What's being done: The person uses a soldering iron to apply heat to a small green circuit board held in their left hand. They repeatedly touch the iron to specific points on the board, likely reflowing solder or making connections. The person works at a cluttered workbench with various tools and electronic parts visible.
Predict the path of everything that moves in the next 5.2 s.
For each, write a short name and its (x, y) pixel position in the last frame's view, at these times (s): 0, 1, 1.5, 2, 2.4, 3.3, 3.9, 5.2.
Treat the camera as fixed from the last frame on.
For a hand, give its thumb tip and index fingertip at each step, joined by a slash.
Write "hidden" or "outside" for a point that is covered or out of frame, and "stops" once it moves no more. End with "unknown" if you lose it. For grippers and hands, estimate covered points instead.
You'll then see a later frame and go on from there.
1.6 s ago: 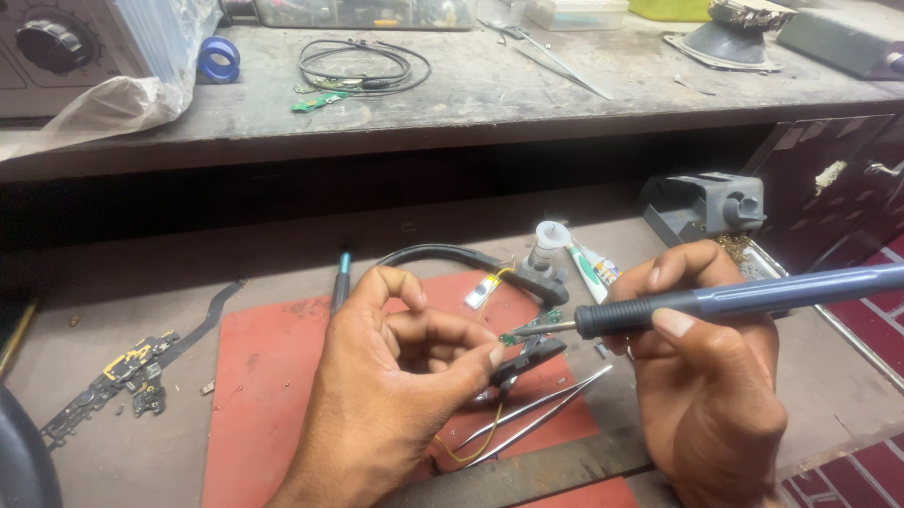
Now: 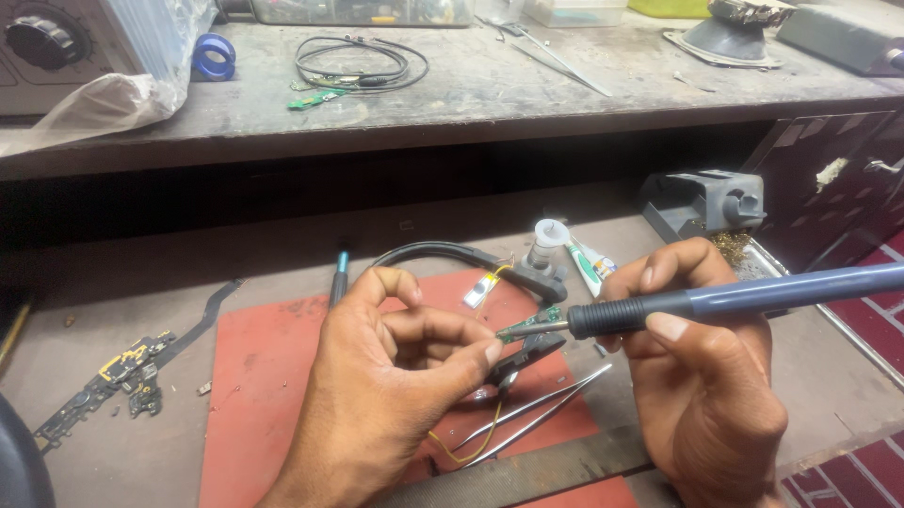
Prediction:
blue soldering iron: (706, 303) (687, 322) (687, 322) (687, 322) (690, 323) (693, 321) (698, 322) (700, 326)
small green circuit board: (531, 325) (534, 331) (532, 335) (532, 336) (533, 337) (535, 333) (541, 331) (549, 334)
left hand: (484, 343)/(429, 308) (487, 347)/(436, 298) (501, 351)/(473, 303) (495, 360)/(497, 354) (497, 363)/(495, 356) (472, 348)/(475, 328) (474, 354)/(479, 321) (438, 342)/(464, 331)
right hand: (678, 327)/(653, 278) (603, 301)/(593, 261) (567, 320)/(582, 264) (568, 321)/(583, 264) (566, 321)/(583, 265) (568, 320)/(587, 258) (572, 318)/(591, 256) (574, 322)/(594, 250)

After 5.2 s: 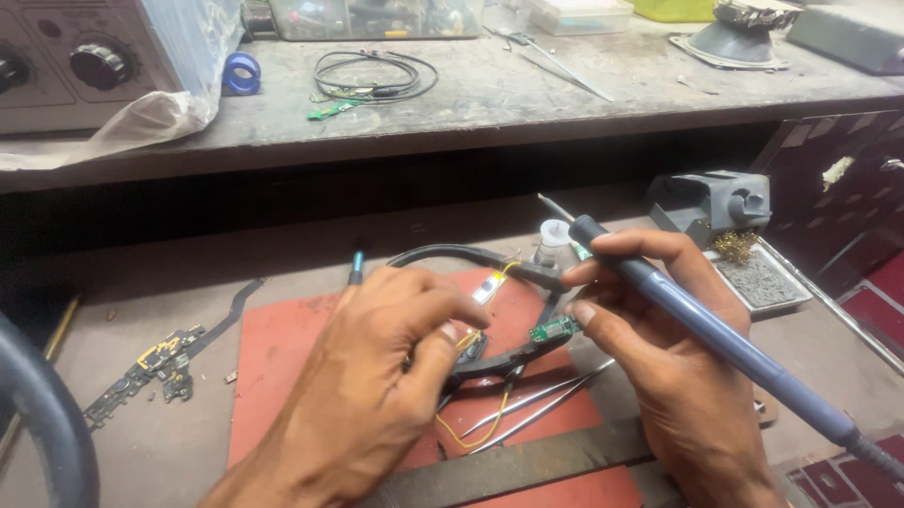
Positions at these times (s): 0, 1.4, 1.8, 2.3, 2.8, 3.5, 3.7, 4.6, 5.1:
black plastic casing cover: (472, 347) (472, 347) (454, 341) (470, 342) (466, 342) (459, 340) (463, 337) (487, 336) (488, 347)
left hand: (447, 333)/(472, 324) (422, 332)/(414, 307) (411, 339)/(436, 329) (441, 349)/(460, 303) (451, 331)/(448, 319) (419, 327)/(430, 317) (442, 351)/(428, 337) (469, 360)/(485, 321) (475, 352)/(490, 297)

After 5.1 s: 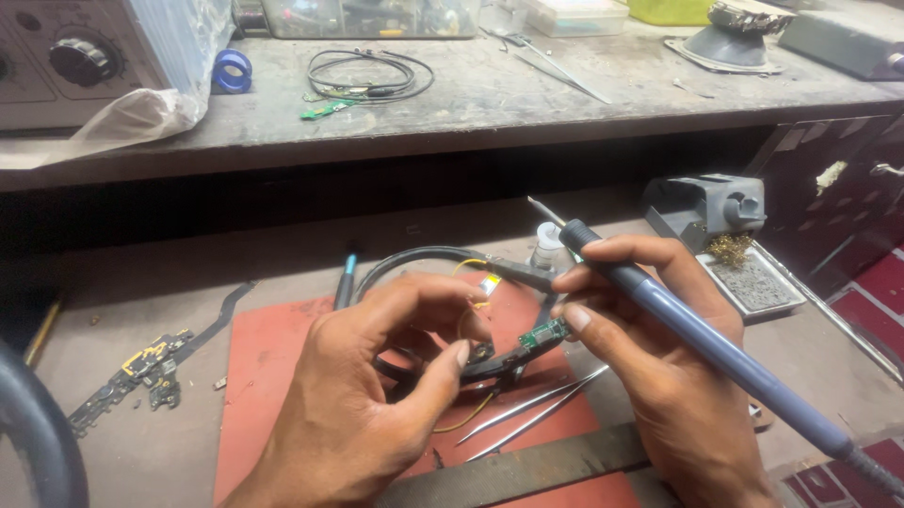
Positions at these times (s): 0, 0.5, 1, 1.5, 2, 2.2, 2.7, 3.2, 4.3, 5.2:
blue soldering iron: (689, 325) (693, 332) (691, 329) (688, 326) (687, 327) (688, 325) (689, 326) (685, 333) (692, 348) (685, 346)
black plastic casing cover: (480, 351) (481, 352) (481, 353) (477, 347) hidden hidden hidden hidden hidden (442, 418)
left hand: (468, 355)/(483, 300) (489, 344)/(510, 317) (485, 317)/(498, 301) (478, 317)/(482, 299) (479, 330)/(486, 306) (476, 329)/(486, 300) (464, 325)/(485, 294) (472, 331)/(482, 310) (484, 359)/(503, 333) (484, 351)/(494, 326)
right hand: (571, 319)/(586, 257) (572, 319)/(588, 256) (569, 321)/(586, 257) (573, 320)/(588, 258) (573, 321)/(589, 259) (573, 321)/(589, 260) (571, 323)/(589, 259) (568, 321)/(585, 262) (570, 324)/(579, 277) (565, 327)/(567, 280)

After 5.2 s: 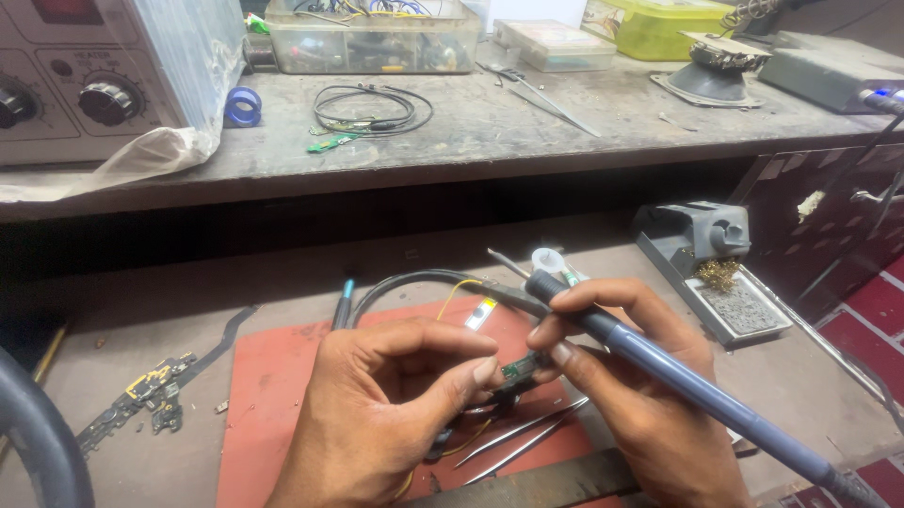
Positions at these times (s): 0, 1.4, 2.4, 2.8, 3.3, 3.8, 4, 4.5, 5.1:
blue soldering iron: (671, 371) (653, 378) (645, 393) (643, 400) stops
small green circuit board: (521, 368) (520, 355) (511, 369) (510, 382) (509, 384) (514, 388) stops
black plastic casing cover: (439, 443) (454, 440) (457, 442) (456, 443) (458, 444) (457, 445) (458, 445) (460, 453) (455, 446)
left hand: (479, 377)/(490, 352) (484, 372)/(495, 364) (487, 375)/(497, 368) (493, 380)/(503, 369) (491, 380)/(504, 369) (493, 377)/(503, 368) (493, 378)/(503, 370) (502, 388)/(512, 375) (494, 375)/(504, 378)
right hand: (557, 353)/(558, 307) (554, 354)/(563, 305) (527, 388)/(548, 315) (528, 385)/(544, 323) (523, 384)/(543, 327) (528, 381)/(542, 327) (527, 385)/(541, 330) (531, 385)/(545, 325) (536, 370)/(552, 320)

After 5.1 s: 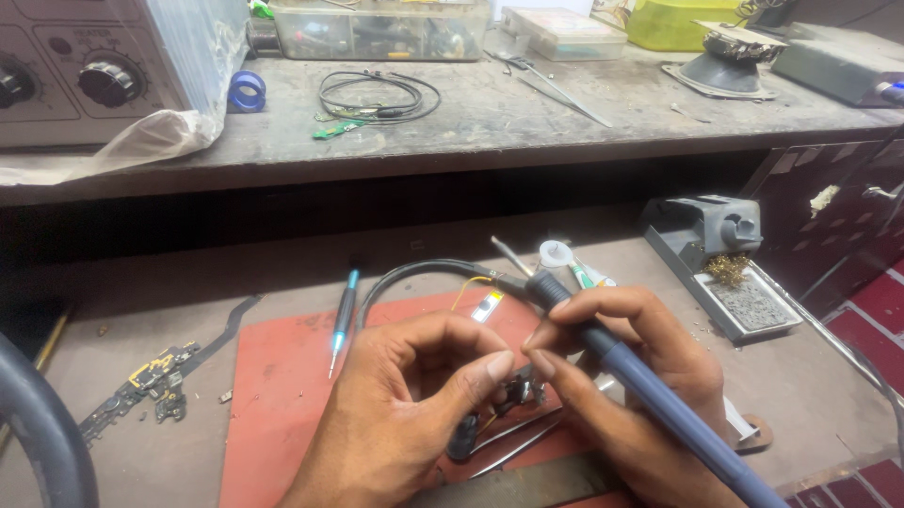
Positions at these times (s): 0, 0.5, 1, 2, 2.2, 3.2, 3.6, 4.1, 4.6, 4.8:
blue soldering iron: (655, 395) (659, 374) (654, 377) (634, 381) (631, 380) (635, 383) stops
small green circuit board: (525, 380) hidden hidden (516, 359) (518, 355) (527, 363) (527, 362) (528, 358) stops
left hand: (504, 368)/(513, 370) (518, 392)/(525, 384) (518, 386)/(519, 374) (505, 382)/(500, 381) (503, 386)/(499, 386) (516, 380)/(517, 372) (509, 377)/(512, 375) (505, 370)/(512, 372) stops
right hand: (546, 363)/(563, 312) (583, 325)/(568, 294) (578, 335)/(562, 305) (537, 366)/(545, 314) (536, 362)/(543, 315) (538, 374)/(550, 318) (537, 375)/(548, 321) (537, 369)/(549, 318) stops

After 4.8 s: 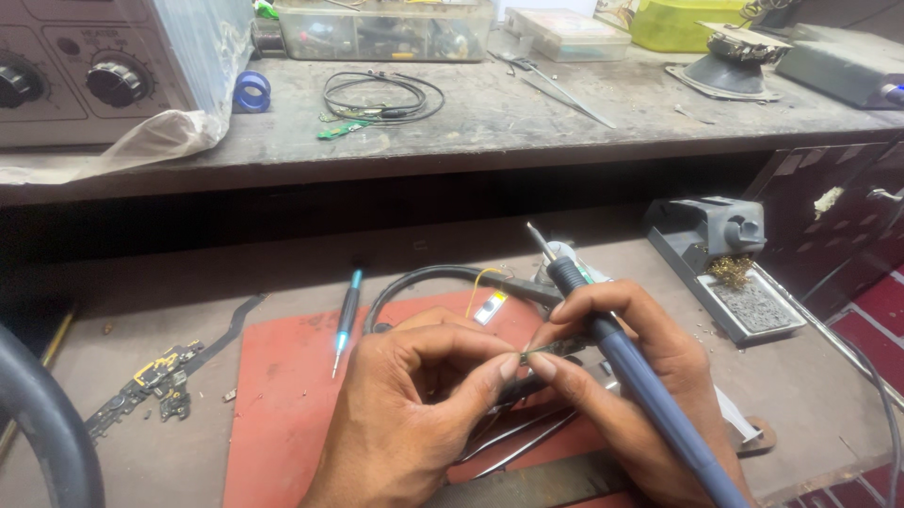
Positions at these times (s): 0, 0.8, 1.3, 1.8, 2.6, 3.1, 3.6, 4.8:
blue soldering iron: (644, 384) (646, 385) (647, 385) (645, 387) (645, 383) (644, 383) (646, 382) (708, 362)
right hand: (545, 368)/(555, 323) (546, 368)/(561, 324) (545, 367)/(562, 330) (544, 360)/(557, 329) (543, 367)/(564, 323) (542, 370)/(566, 327) (543, 371)/(567, 328) (632, 320)/(641, 279)

